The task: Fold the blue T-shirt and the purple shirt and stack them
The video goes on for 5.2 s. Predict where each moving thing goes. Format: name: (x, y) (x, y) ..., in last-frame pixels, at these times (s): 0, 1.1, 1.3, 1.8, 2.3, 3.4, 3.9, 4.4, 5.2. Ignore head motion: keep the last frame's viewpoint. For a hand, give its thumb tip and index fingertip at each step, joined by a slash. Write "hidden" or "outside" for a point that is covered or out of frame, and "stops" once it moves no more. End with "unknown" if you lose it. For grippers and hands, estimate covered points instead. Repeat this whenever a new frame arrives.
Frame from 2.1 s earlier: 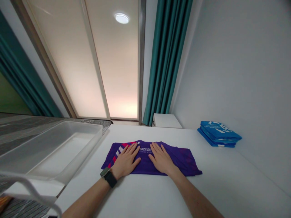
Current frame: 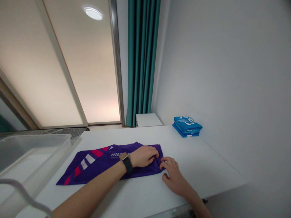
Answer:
left hand: (154, 158)/(158, 159) (140, 146)/(141, 145) (140, 145)/(141, 142) (136, 143)/(138, 138) (126, 141)/(128, 138) (99, 153)/(100, 153) (101, 152)/(101, 153) (94, 151)/(97, 150) (89, 151)/(96, 149)
right hand: (168, 176)/(161, 171) (166, 171)/(162, 171) (159, 166)/(161, 170) (160, 165)/(160, 169) (148, 158)/(143, 153) (148, 147)/(148, 146) (148, 147)/(147, 144) (149, 146)/(146, 143) (138, 156)/(138, 147)

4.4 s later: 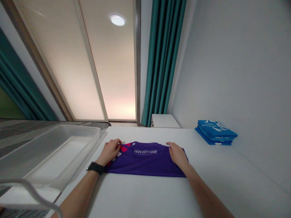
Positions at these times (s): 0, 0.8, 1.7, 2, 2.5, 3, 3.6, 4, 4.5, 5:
left hand: (119, 145)/(121, 144) (115, 144)/(120, 144) (120, 162)/(119, 150) (115, 162)/(114, 151) (146, 158)/(147, 148) (134, 158)/(134, 147) (119, 153)/(119, 146) (116, 147)/(119, 145) (117, 146)/(117, 147) (118, 146)/(119, 147)
right hand: (171, 148)/(166, 144) (159, 156)/(159, 147) (158, 158)/(160, 147) (158, 157)/(161, 147) (150, 156)/(150, 147) (155, 157)/(156, 148) (161, 159)/(162, 149) (161, 159)/(162, 148) (173, 150)/(169, 144) (176, 146)/(173, 146)

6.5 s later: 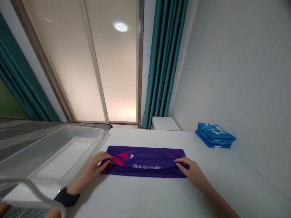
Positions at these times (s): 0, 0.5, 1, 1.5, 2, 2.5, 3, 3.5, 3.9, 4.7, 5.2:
left hand: (111, 160)/(113, 159) (112, 171)/(115, 170) (116, 177)/(122, 173) (122, 155)/(119, 160) (115, 161)/(119, 159) (114, 165)/(120, 162) (118, 146)/(116, 150) (122, 144)/(120, 150) (119, 143)/(120, 147) (116, 146)/(119, 148) (119, 147)/(117, 151)
right hand: (177, 164)/(174, 163) (176, 176)/(171, 170) (175, 178)/(164, 173) (168, 158)/(168, 160) (173, 167)/(168, 164) (177, 166)/(172, 165) (173, 151)/(174, 153) (169, 148)/(170, 152) (169, 148)/(170, 152) (170, 150)/(170, 152) (172, 150)/(169, 149)

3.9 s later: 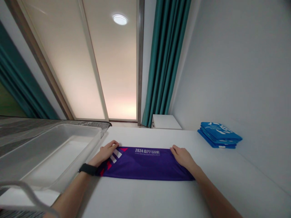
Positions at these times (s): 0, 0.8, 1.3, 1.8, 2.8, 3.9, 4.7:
left hand: (117, 143)/(119, 148) (115, 146)/(118, 148) (118, 147)/(116, 151) (118, 147)/(117, 150) (118, 147)/(117, 150) (115, 147)/(116, 149) (149, 160)/(150, 150)
right hand: (171, 148)/(172, 153) (172, 150)/(172, 152) (174, 150)/(171, 150) (175, 146)/(174, 150) (178, 148)/(173, 146) (174, 151)/(172, 152) (152, 156)/(151, 147)

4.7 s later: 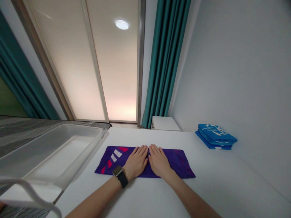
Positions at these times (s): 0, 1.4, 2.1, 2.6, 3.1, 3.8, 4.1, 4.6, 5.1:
left hand: (147, 159)/(149, 149) (125, 156)/(126, 146) (150, 165)/(152, 154) (150, 165)/(152, 154) (129, 159)/(129, 149) (142, 173)/(151, 160) (141, 174)/(152, 161) (143, 177)/(153, 161) (151, 180)/(156, 163)
right hand: (150, 156)/(149, 147) (160, 156)/(163, 146) (154, 160)/(155, 150) (169, 159)/(172, 150) stops

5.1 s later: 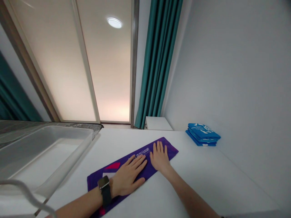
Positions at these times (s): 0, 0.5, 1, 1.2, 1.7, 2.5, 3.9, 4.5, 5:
purple shirt: (140, 163) (140, 162) (141, 161) (140, 158) (141, 157) (142, 157) (141, 158) stops
left hand: (144, 179)/(149, 162) (137, 180)/(142, 162) (133, 175)/(139, 159) (130, 177)/(135, 161) (136, 185)/(137, 165) (131, 158)/(135, 149) (127, 162)/(133, 159) (133, 154)/(136, 145) (131, 190)/(139, 174)
right hand: (151, 152)/(155, 144) (147, 149)/(149, 141) (142, 150)/(147, 143) (140, 148)/(143, 140) (135, 150)/(137, 141) (133, 175)/(132, 158) (130, 193)/(128, 193) (129, 208)/(125, 182) (142, 193)/(137, 187)

